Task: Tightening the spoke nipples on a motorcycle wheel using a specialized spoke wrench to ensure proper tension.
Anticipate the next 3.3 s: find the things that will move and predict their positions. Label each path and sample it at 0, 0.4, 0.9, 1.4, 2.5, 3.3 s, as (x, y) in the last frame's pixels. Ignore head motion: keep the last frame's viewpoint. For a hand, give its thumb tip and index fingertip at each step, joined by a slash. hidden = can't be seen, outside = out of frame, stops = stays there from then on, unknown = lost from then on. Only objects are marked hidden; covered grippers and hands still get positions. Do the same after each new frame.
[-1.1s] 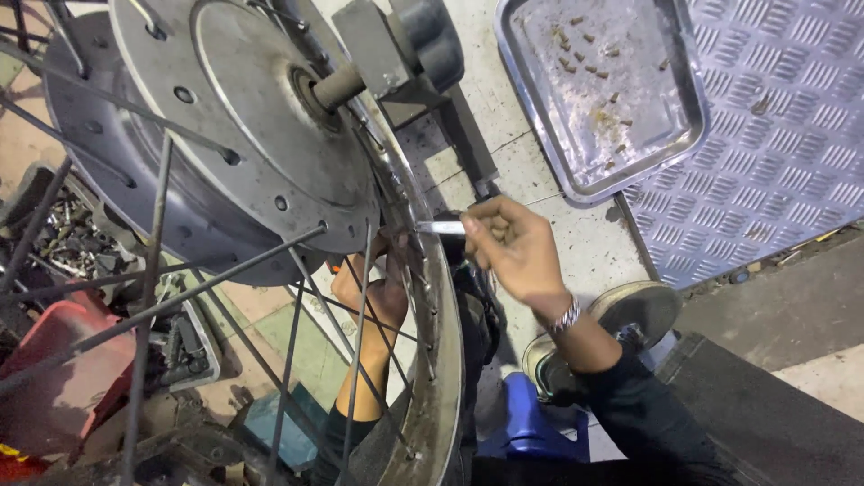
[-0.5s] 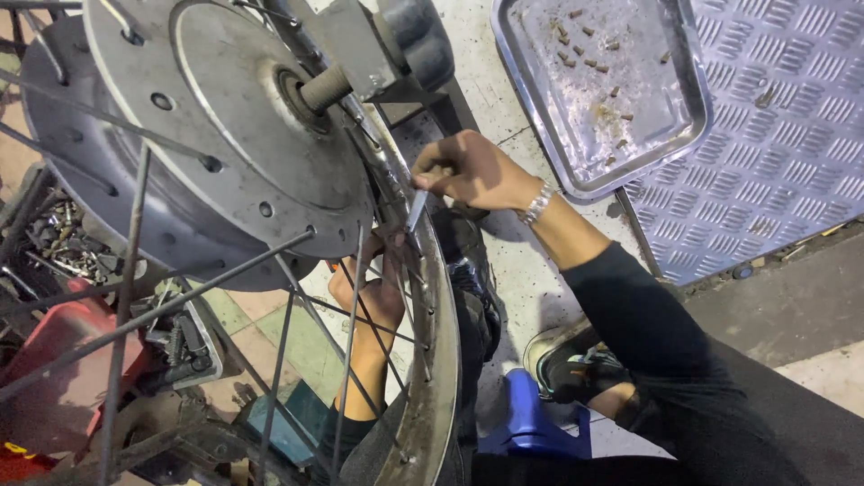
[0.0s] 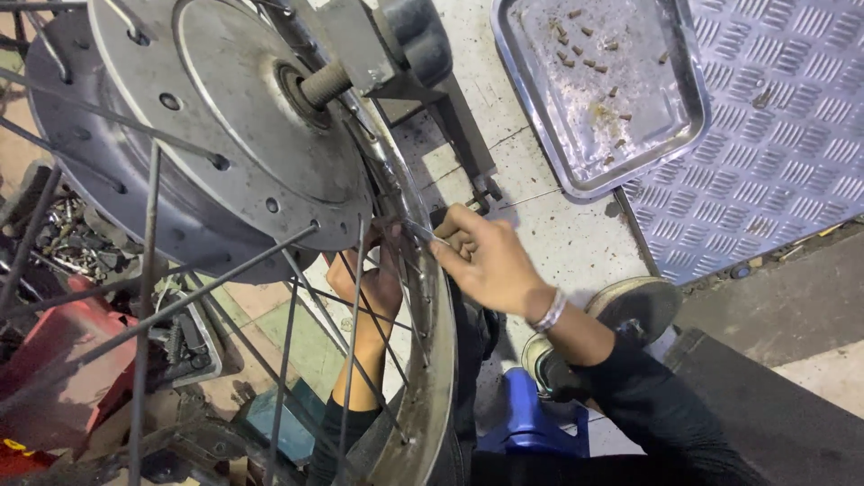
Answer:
small silver spoke wrench: (424, 234) (440, 217) (420, 204) (425, 221) (423, 426) hidden
spoked metal motorcycle wheel: (232, 149) (232, 149) (232, 149) (232, 149) (216, 159) (61, 335)
left hand: (389, 223)/(377, 228) (389, 225)/(378, 228) (391, 228)/(381, 230) (388, 231)/(380, 236) (363, 353)/(371, 345) outside
right hand: (439, 257)/(438, 244) (461, 204)/(460, 203) (428, 177)/(431, 180) (443, 204)/(445, 208) (436, 424)/(432, 424) outside

